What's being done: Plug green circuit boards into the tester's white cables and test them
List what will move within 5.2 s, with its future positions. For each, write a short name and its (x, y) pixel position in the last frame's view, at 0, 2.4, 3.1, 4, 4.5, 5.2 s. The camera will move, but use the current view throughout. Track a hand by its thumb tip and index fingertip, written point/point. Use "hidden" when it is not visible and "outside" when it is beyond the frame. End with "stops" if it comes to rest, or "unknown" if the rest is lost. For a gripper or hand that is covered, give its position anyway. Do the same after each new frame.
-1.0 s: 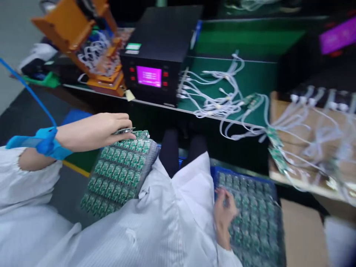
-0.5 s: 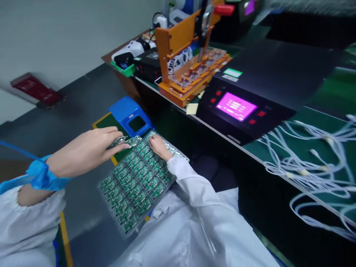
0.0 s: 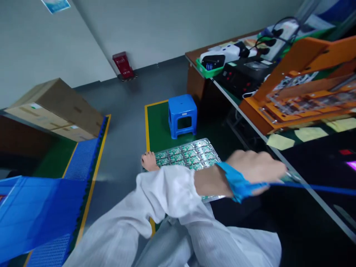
clear tray of green circuit boards: (186, 163) (184, 184) (235, 176) stops
bunch of green circuit boards: (289, 177) (335, 179) hidden hidden hidden hidden
left hand: (269, 180)/(270, 182) (340, 182)/(309, 179) unknown
right hand: (141, 161)/(143, 157) (240, 161)/(232, 162) unknown

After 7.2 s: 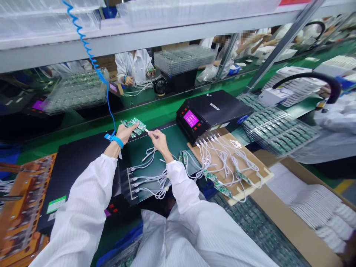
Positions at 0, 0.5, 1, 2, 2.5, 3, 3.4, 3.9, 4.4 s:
bunch of green circuit boards: (135, 126) (141, 126) (145, 128) (147, 129) (142, 130) (134, 130) (134, 129) (140, 134) (140, 131)
white tester cable: hidden hidden hidden hidden hidden hidden (143, 150) (157, 130) (154, 129)
left hand: (140, 123)/(136, 124) (146, 125)/(142, 128) (147, 130)/(145, 133) (147, 130)/(147, 131) (142, 132)/(142, 129) (137, 130)/(136, 131) (140, 128)/(138, 130) (147, 128)/(144, 128) (148, 131)/(146, 128)
right hand: (148, 132)/(146, 132) (153, 130)/(151, 127) (150, 130)/(147, 130) (151, 128)/(148, 129) (145, 129)/(143, 130) (142, 149)/(136, 149) (145, 151)/(143, 151) (156, 132)/(154, 129) (155, 130)/(155, 127)

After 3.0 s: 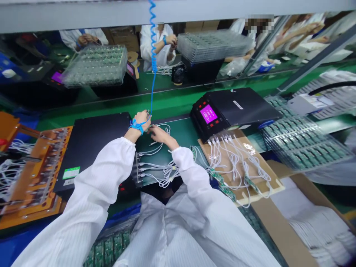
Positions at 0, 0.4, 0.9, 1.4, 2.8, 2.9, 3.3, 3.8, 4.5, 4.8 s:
bunch of green circuit boards: (147, 116) (148, 114) (153, 121) (154, 118) (147, 111) (148, 111) (151, 110) (152, 109) (155, 111) (156, 112)
white tester cable: hidden (153, 138) (172, 120) (169, 118) hidden hidden hidden hidden hidden hidden
white tester cable: hidden hidden hidden hidden (155, 137) (159, 130) (167, 121) stops
left hand: (150, 117)/(149, 117) (154, 115)/(152, 116) (162, 116)/(158, 115) (162, 119)/(161, 115) (156, 110)/(151, 109) unknown
right hand: (152, 136)/(146, 135) (155, 139)/(153, 138) (171, 121)/(168, 118) (170, 119)/(170, 116) (155, 136)/(154, 137) (159, 130)/(157, 132) (167, 122)/(161, 124) (166, 122)/(160, 124) (168, 123)/(164, 124) (168, 122)/(164, 124)

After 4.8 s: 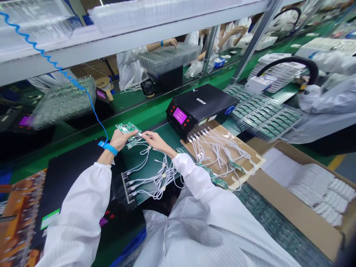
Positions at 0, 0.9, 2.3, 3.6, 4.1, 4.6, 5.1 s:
bunch of green circuit boards: (127, 130) (126, 128) (131, 131) (134, 132) stops
left hand: (139, 131)/(135, 131) (136, 127)/(132, 127) (137, 126)/(135, 128) (143, 133)/(140, 136) (144, 135)/(141, 136) stops

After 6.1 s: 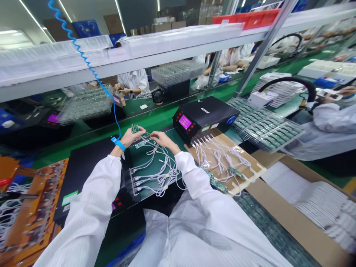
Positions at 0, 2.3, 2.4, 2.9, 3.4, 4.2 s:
bunch of green circuit boards: (136, 131) (147, 143) (147, 140) (144, 137) stops
green circuit board: (145, 138) (154, 146) (153, 145) (155, 142) stops
white tester cable: hidden (158, 154) (158, 153) (163, 148) stops
left hand: (146, 134)/(144, 133) (153, 147)/(148, 144) (154, 144)/(151, 142) (154, 138)/(152, 138) stops
right hand: (150, 138)/(149, 138) (159, 156)/(160, 155) (159, 153)/(161, 153) (164, 149)/(164, 151) stops

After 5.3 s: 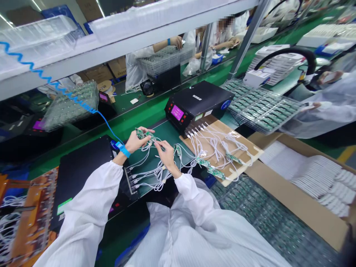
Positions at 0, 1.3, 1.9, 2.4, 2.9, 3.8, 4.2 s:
bunch of green circuit boards: (141, 134) (147, 139) (147, 139) (147, 139) (138, 136) (143, 136) (146, 136)
green circuit board: (154, 139) (154, 142) (154, 143) (154, 142) (149, 137) (149, 149) (149, 149)
white tester cable: (157, 143) (158, 145) (158, 146) (158, 145) (148, 145) hidden hidden
left hand: (153, 136)/(148, 133) (157, 146)/(155, 142) (158, 145)/(154, 142) (158, 144)/(155, 142) (148, 143)/(146, 142) unknown
right hand: (156, 143)/(153, 141) (159, 147)/(158, 147) (159, 147)/(157, 148) (158, 146)/(156, 147) (147, 149)/(145, 144) (164, 160)/(161, 159) (159, 162)/(156, 162)

